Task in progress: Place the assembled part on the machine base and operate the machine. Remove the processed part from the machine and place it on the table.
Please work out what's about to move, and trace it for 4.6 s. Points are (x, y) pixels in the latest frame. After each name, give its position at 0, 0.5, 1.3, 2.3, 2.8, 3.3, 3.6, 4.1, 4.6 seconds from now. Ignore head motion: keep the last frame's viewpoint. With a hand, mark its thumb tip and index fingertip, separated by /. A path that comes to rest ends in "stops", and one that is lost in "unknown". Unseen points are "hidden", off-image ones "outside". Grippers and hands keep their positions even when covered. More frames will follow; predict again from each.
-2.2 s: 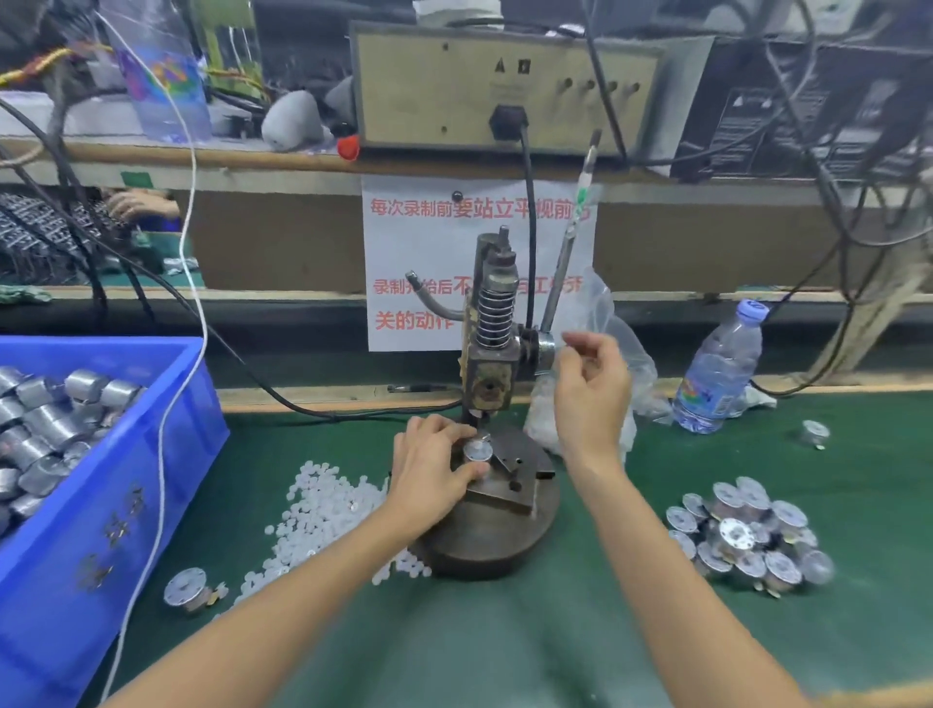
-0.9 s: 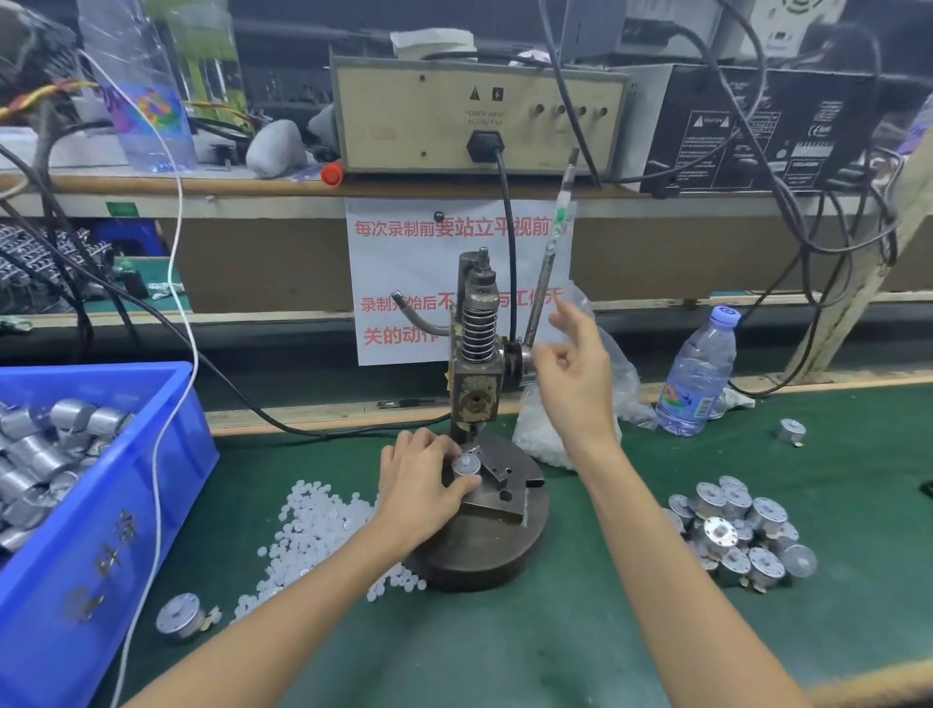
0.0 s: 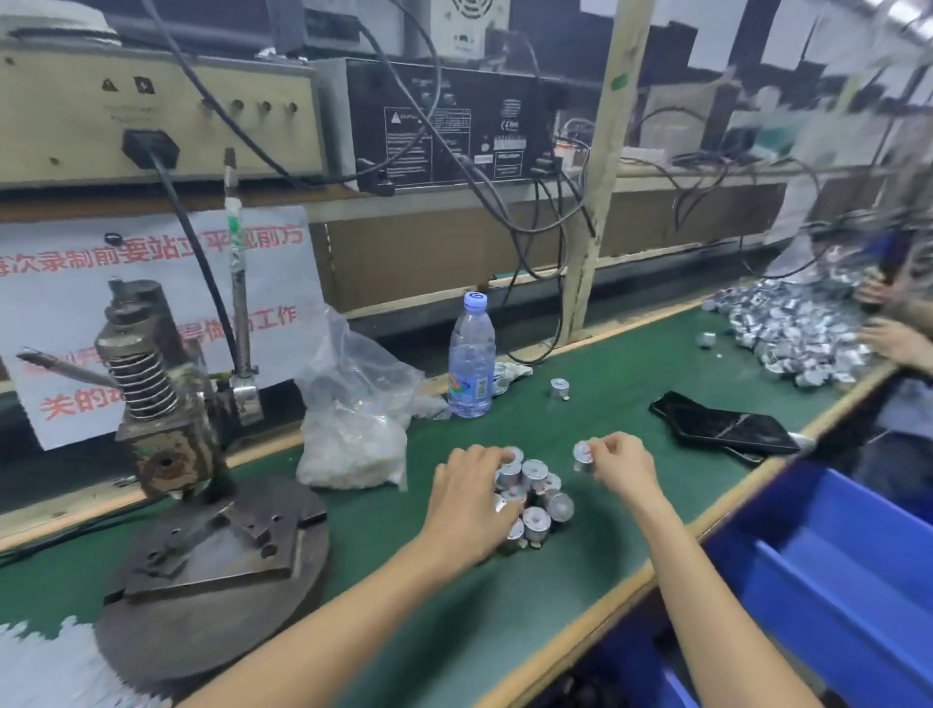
small round silver motor: (583, 455) (572, 486) stops
small round silver motor: hidden hidden hidden outside outside (71, 686) outside outside outside
left hand: (517, 486)/(512, 444) (477, 468)/(483, 437) outside outside outside outside outside outside outside
right hand: (592, 443)/(586, 458) (564, 431)/(559, 448) outside outside outside (59, 678)/(60, 668) outside outside/(78, 700) outside

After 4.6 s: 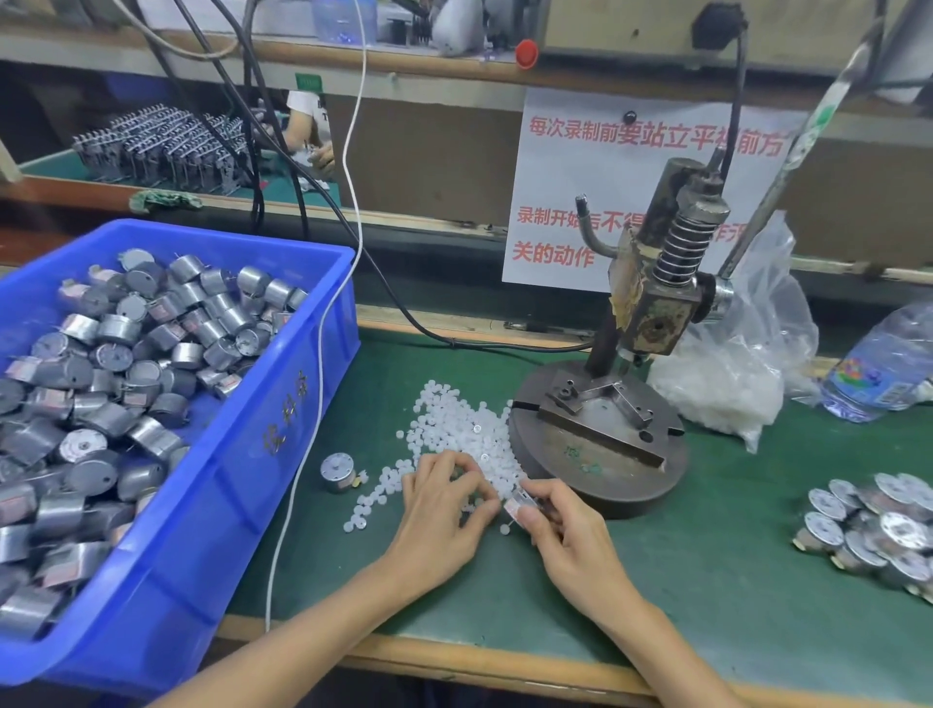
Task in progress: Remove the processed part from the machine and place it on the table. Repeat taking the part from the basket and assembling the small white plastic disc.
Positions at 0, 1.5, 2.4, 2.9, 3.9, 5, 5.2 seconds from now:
metal press lever: (787, 172) (787, 172) (787, 172) (873, 276) (787, 173) stops
small round silver motor: (520, 504) (541, 488) (610, 397) (609, 399) outside hidden hidden
left hand: (497, 495)/(493, 498) (532, 510)/(550, 464) (624, 407)/(615, 379) (629, 409)/(606, 375) outside (921, 477)/(926, 416) (800, 386)/(813, 322)
right hand: (517, 505)/(515, 494) (549, 445)/(535, 476) (807, 201)/(839, 156) (854, 250)/(847, 274) outside (928, 450)/(908, 432) (819, 346)/(806, 330)

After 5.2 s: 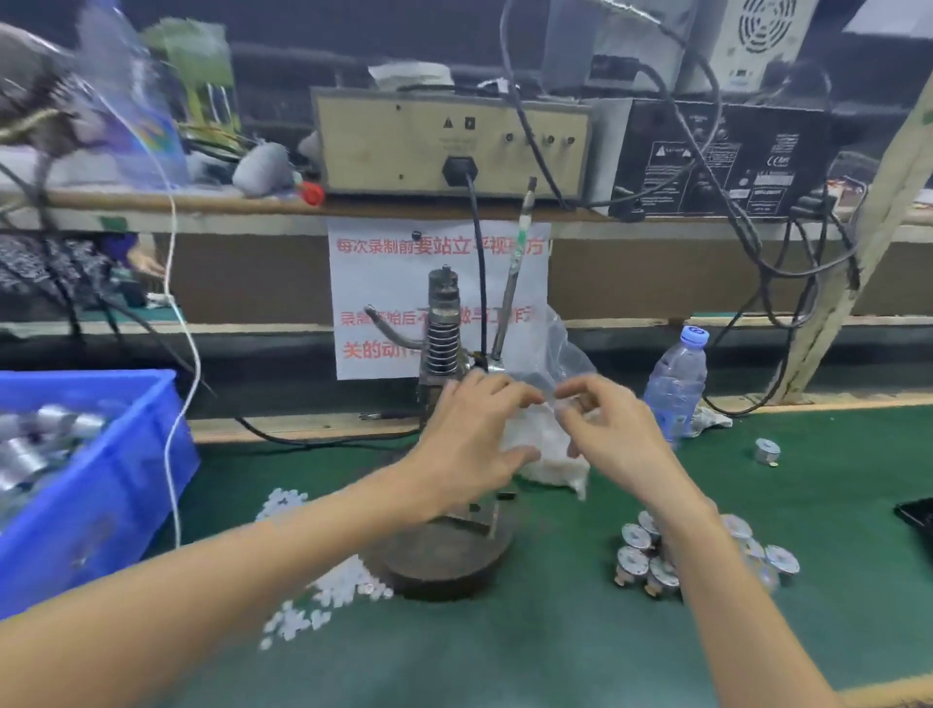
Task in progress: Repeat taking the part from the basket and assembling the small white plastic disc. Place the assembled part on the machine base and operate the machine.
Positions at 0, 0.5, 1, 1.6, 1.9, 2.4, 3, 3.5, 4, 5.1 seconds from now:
small round silver motor: hidden hidden hidden outside (90, 420) (320, 548) (305, 623) (332, 613) (297, 625) (281, 641)
left hand: (544, 444)/(545, 389) outside outside outside (93, 445)/(85, 417) (269, 645)/(262, 622) (280, 625)/(275, 637) (296, 649)/(290, 655) (272, 644)/(279, 636) (276, 654)/(280, 605)
right hand: (558, 407)/(546, 395) outside outside outside (45, 441)/(83, 419) (306, 560)/(319, 555) (304, 605)/(295, 603) (336, 600)/(321, 592) (293, 617)/(288, 601) (282, 654)/(272, 626)

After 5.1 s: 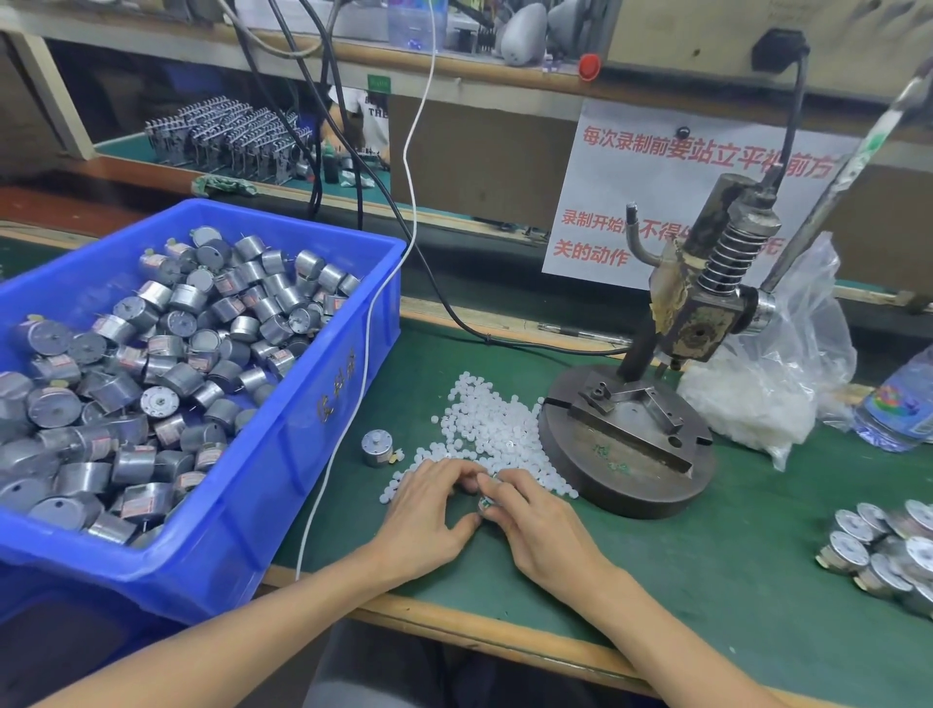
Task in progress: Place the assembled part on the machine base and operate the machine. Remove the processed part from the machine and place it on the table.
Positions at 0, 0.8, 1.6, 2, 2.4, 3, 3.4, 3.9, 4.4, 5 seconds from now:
metal press lever: (828, 201) (828, 201) (828, 201) (828, 201) (926, 283) (826, 192) stops
small round silver motor: (487, 501) (561, 441) (638, 400) (641, 400) (641, 400) (646, 403) (839, 461) outside hidden hidden
left hand: (481, 509)/(489, 471) (564, 458)/(585, 422) (658, 421)/(636, 377) (657, 410)/(640, 381) (657, 411)/(637, 381) (662, 414)/(644, 387) (853, 477)/(840, 444) outside outside outside
right hand: (489, 511)/(479, 486) (563, 410)/(534, 430) (707, 423)/(693, 408) (857, 219)/(863, 187) (929, 252)/(915, 271) (782, 294)/(789, 264) (898, 441)/(887, 436) outside outside outside/(924, 427)

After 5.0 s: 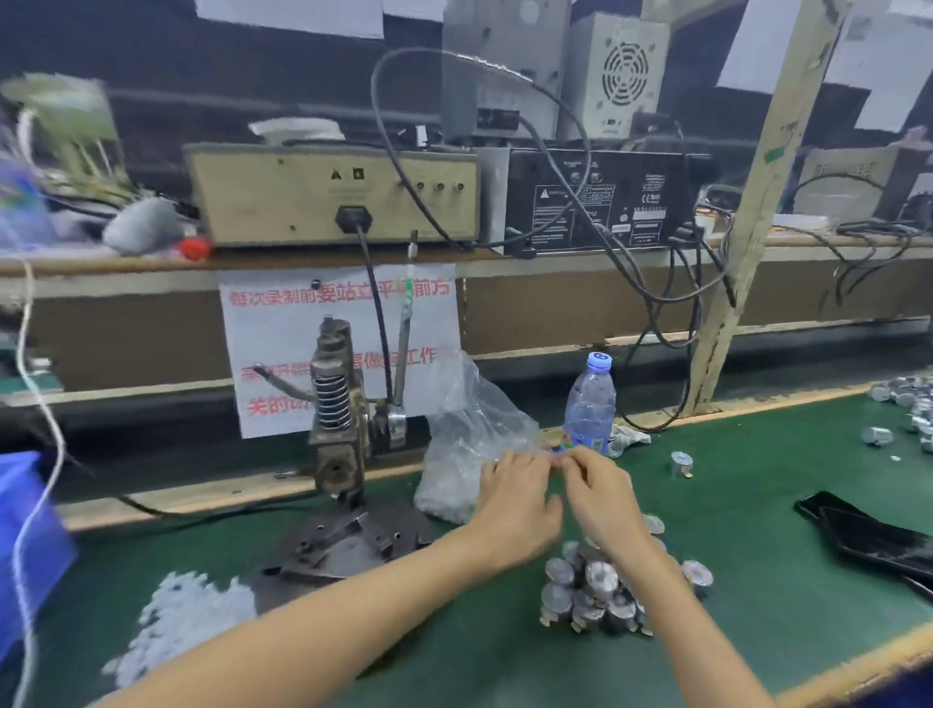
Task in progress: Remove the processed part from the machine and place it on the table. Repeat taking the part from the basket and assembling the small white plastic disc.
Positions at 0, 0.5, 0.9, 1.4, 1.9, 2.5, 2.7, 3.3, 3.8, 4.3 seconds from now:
small round silver motor: hidden hidden hidden hidden hidden hidden hidden outside (279, 579) (221, 678)
left hand: (551, 485)/(560, 451) (140, 494)/(171, 449) outside outside outside outside outside outside outside outside
right hand: (567, 460)/(552, 470) (172, 434)/(137, 449) outside outside outside outside outside outside (247, 580)/(273, 581) (200, 698)/(195, 655)

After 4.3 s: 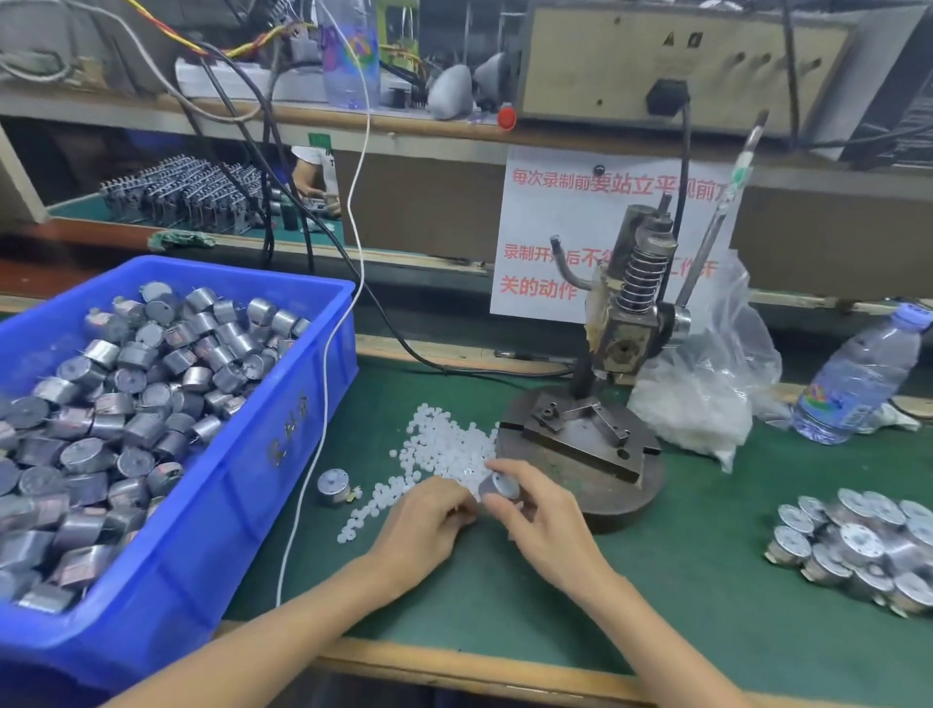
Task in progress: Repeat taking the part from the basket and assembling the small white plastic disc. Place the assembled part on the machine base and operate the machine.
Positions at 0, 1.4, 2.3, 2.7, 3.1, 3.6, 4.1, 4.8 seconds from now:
metal press lever: (722, 212) (722, 212) (722, 212) (722, 212) (722, 212) (760, 211) (786, 284) (701, 216)
small round silver motor: (499, 488) (475, 500) (483, 488) (585, 447) (589, 416) (588, 417) (587, 417) (743, 477)
left hand: (467, 511)/(472, 514) (466, 510)/(459, 495) (471, 525)/(485, 474) (589, 461)/(583, 432) (592, 418)/(588, 395) (602, 423)/(589, 397) (605, 426)/(584, 392) (760, 488)/(755, 455)
right hand: (484, 495)/(480, 464) (468, 500)/(476, 498) (483, 475)/(480, 486) (597, 430)/(590, 446) (643, 420)/(629, 408) (769, 165)/(758, 161) (795, 244)/(765, 267) (813, 439)/(799, 430)

